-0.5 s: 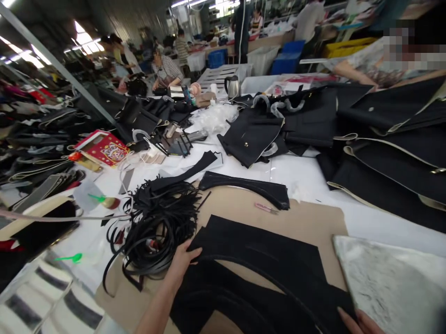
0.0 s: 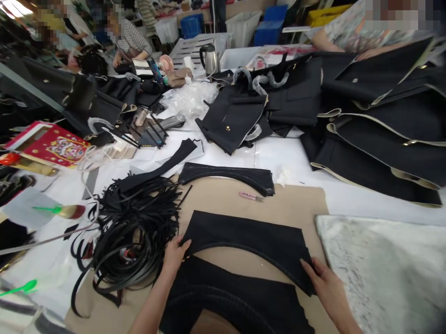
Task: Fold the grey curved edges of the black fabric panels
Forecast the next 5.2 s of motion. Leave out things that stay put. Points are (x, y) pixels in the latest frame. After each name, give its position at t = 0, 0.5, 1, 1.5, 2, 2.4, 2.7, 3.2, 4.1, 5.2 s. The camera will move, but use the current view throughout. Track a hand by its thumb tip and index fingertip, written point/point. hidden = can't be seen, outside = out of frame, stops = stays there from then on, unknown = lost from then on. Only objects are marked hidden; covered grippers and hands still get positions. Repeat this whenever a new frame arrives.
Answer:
right hand: (302, 261)/(307, 270) (307, 259)/(312, 271) (306, 260)/(308, 265) (301, 262)/(305, 263) (303, 259)/(304, 262) (306, 260)/(307, 265) (307, 259)/(307, 263) (311, 260)/(311, 256) (298, 259)/(291, 246) (295, 276)/(288, 264)

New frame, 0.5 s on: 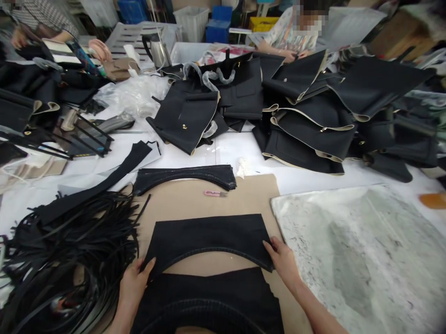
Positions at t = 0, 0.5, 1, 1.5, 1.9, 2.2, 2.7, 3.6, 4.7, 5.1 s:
left hand: (154, 258)/(151, 260) (154, 259)/(152, 259) (151, 259)/(149, 257) (152, 258)/(147, 259) (154, 256)/(147, 258) (157, 253)/(149, 246) (178, 254)/(177, 242) (159, 246)/(158, 239) (176, 263)/(178, 250) (177, 263)/(177, 251)
right hand: (265, 241)/(270, 249) (265, 241)/(268, 245) (262, 243)/(267, 243) (263, 241)/(265, 242) (265, 240)/(267, 245) (266, 240)/(267, 243) (268, 240)/(269, 236) (259, 242)/(252, 232) (257, 259)/(252, 249) (256, 258)/(249, 250)

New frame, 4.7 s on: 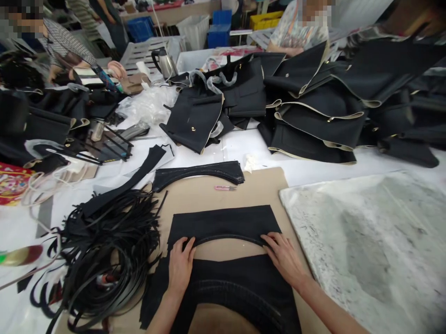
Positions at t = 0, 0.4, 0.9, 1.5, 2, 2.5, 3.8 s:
left hand: (193, 248)/(194, 238) (194, 249)/(194, 239) (196, 248)/(196, 237) (202, 243)/(205, 230) (192, 255)/(193, 246) (229, 290)/(232, 282) (250, 286)/(253, 278)
right hand: (267, 245)/(261, 237) (266, 244)/(259, 237) (267, 246)/(259, 242) (262, 238)/(253, 227) (268, 257)/(261, 246) (266, 307)/(257, 293) (265, 290)/(259, 286)

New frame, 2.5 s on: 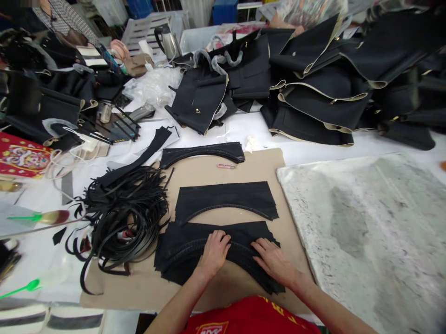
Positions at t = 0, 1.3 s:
left hand: (228, 244)/(231, 238) (245, 239)/(248, 235)
right hand: (258, 256)/(251, 246) (258, 241)/(253, 240)

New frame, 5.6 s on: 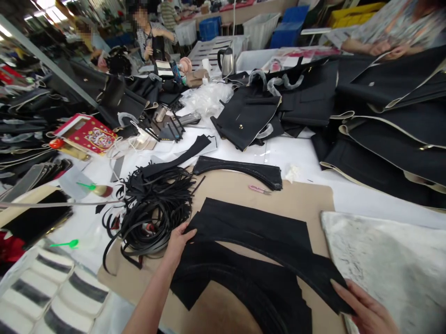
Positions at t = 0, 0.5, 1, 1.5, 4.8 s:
black fabric panel with curved grey edge: (258, 239) (249, 223) (250, 224) (252, 226) outside
right hand: (332, 281)/(329, 275) (307, 256)/(314, 269) (309, 259)/(317, 274) (305, 260)/(308, 268) outside

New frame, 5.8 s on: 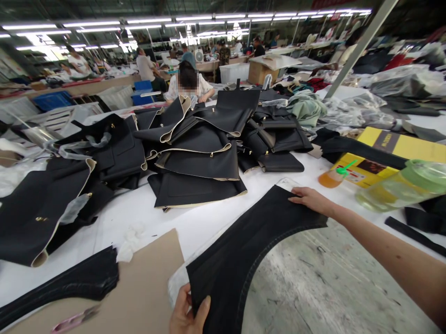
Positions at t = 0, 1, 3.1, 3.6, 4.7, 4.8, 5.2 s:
black fabric panel with curved grey edge: (244, 234) (241, 238) (235, 260) stops

